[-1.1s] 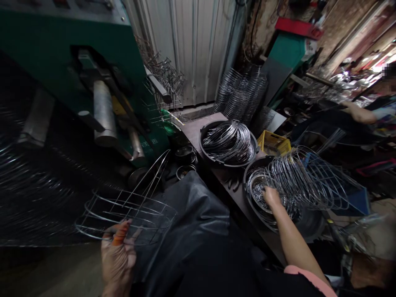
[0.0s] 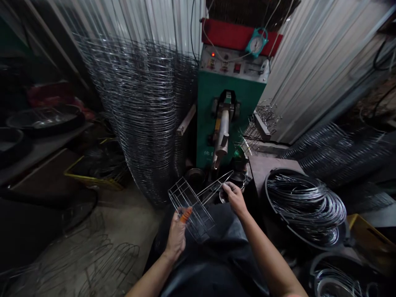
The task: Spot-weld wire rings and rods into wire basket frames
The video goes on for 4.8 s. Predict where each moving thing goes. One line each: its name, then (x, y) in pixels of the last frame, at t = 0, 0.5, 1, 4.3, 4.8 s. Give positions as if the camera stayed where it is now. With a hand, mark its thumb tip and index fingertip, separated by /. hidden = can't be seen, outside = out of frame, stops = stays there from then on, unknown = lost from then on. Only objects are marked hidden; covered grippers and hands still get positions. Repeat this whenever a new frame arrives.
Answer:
wire basket frame with hoop: (194, 206) (195, 200) (196, 195) hidden hidden
small metal wire piece: (223, 185) (221, 179) (221, 172) hidden hidden
left hand: (189, 210)/(186, 209) (192, 201)/(187, 205) (195, 193)/(190, 197) (143, 221)/(145, 222) (173, 178)/(169, 169)
right hand: (224, 184)/(222, 190) (221, 178)/(220, 182) (220, 172)/(219, 175) (235, 200)/(229, 196) (231, 207)/(225, 203)

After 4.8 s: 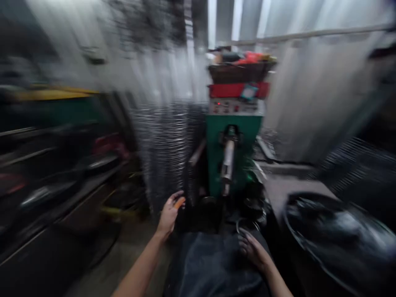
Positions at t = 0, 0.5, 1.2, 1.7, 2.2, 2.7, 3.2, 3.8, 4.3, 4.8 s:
curved wire grid basket frame: hidden hidden hidden (219, 253) (223, 248) (223, 241) (224, 243) (225, 244) (223, 241) (206, 244)
U-shaped wire hoop: hidden hidden hidden hidden hidden hidden hidden hidden (310, 223) (227, 235)
right hand: (245, 235)/(239, 231) outside unknown

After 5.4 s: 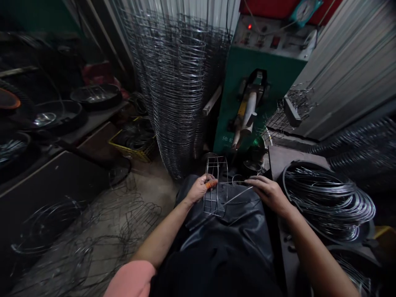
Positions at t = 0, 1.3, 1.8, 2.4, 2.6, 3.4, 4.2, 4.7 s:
curved wire grid basket frame: (215, 186) (221, 167) (225, 164) (226, 162) (226, 162) (225, 164) (224, 159) (225, 156)
U-shaped wire hoop: (238, 190) (243, 161) (248, 159) (249, 158) (249, 157) (249, 153) stops
left hand: (218, 181)/(213, 185) (225, 155)/(221, 159) (229, 152)/(224, 155) (230, 149)/(226, 153) (231, 148)/(225, 153) (231, 148)/(225, 152) (229, 146)/(223, 151) (231, 143)/(225, 148)
right hand: (251, 188)/(243, 184) (255, 159)/(252, 160) (258, 158)/(255, 159) (258, 156)/(255, 157) (258, 155)/(255, 157) (250, 155)/(249, 152) (252, 158)/(250, 159) (252, 155)/(251, 157)

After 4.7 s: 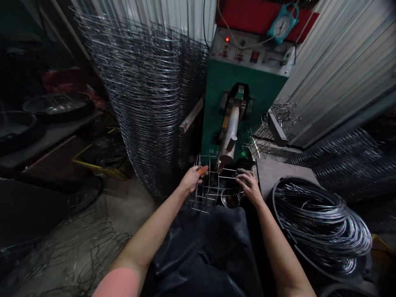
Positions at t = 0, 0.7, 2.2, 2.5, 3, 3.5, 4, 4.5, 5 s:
curved wire grid basket frame: (205, 183) (205, 182) (208, 187) (197, 201) (197, 245) (207, 260) (217, 225) (208, 213) (202, 202)
U-shaped wire hoop: (231, 174) (232, 170) (240, 180) (232, 192) (243, 190) (253, 194) (253, 213) (241, 205) (230, 192)
left hand: (210, 167)/(205, 171) (211, 162)/(205, 166) (211, 174)/(207, 175) (196, 189)/(195, 188) (175, 204)/(176, 215) (185, 214)/(195, 217) (198, 222)/(192, 204) (211, 211)/(202, 194) (205, 195)/(197, 184)
right hand: (237, 179)/(236, 180) (236, 174)/(235, 175) (250, 196)/(251, 190) (268, 230)/(266, 226) (277, 236)/(274, 231) (231, 271)/(224, 264) (234, 234)/(227, 234) (226, 220)/(227, 219) (228, 188)/(228, 188)

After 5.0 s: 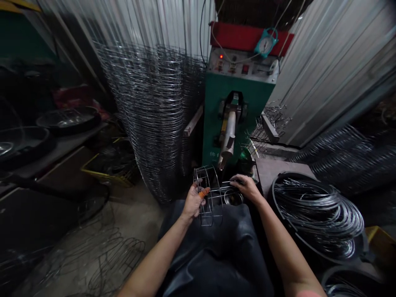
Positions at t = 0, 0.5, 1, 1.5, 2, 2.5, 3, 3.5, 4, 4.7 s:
curved wire grid basket frame: (208, 196) (212, 188) (213, 185) (214, 186) (212, 182) (212, 178) (212, 179) (212, 178) (204, 202) (217, 237)
U-shaped wire hoop: (231, 185) (232, 176) (232, 173) (233, 172) (232, 170) (231, 169) (232, 170) (232, 170) (235, 182) (224, 188)
left hand: (210, 188)/(202, 181) (214, 177)/(206, 174) (215, 173)/(206, 171) (216, 173)/(207, 171) (214, 171)/(206, 169) (212, 167)/(204, 165) (213, 166)/(205, 165) (212, 167)/(205, 164) (195, 190)/(197, 185) (205, 199)/(203, 174)
right hand: (230, 181)/(229, 182) (228, 172)/(228, 174) (227, 168)/(227, 170) (231, 173)/(233, 176) (229, 172)/(232, 174) (226, 167)/(230, 169) (227, 166)/(230, 169) (227, 168)/(231, 171) (253, 188)/(254, 174) (238, 193)/(232, 189)

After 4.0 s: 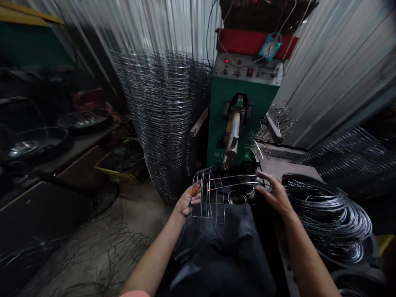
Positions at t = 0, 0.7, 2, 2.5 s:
curved wire grid basket frame: (209, 198) (221, 229) (215, 264) (216, 247)
U-shaped wire hoop: (238, 181) (228, 184) (222, 187) (223, 181)
left hand: (200, 187)/(203, 182) (210, 194)/(208, 171) (212, 178)/(219, 174) (214, 174)/(221, 168)
right hand: (256, 186)/(257, 173) (241, 188)/(236, 185) (235, 183)/(229, 176) (233, 174)/(229, 170)

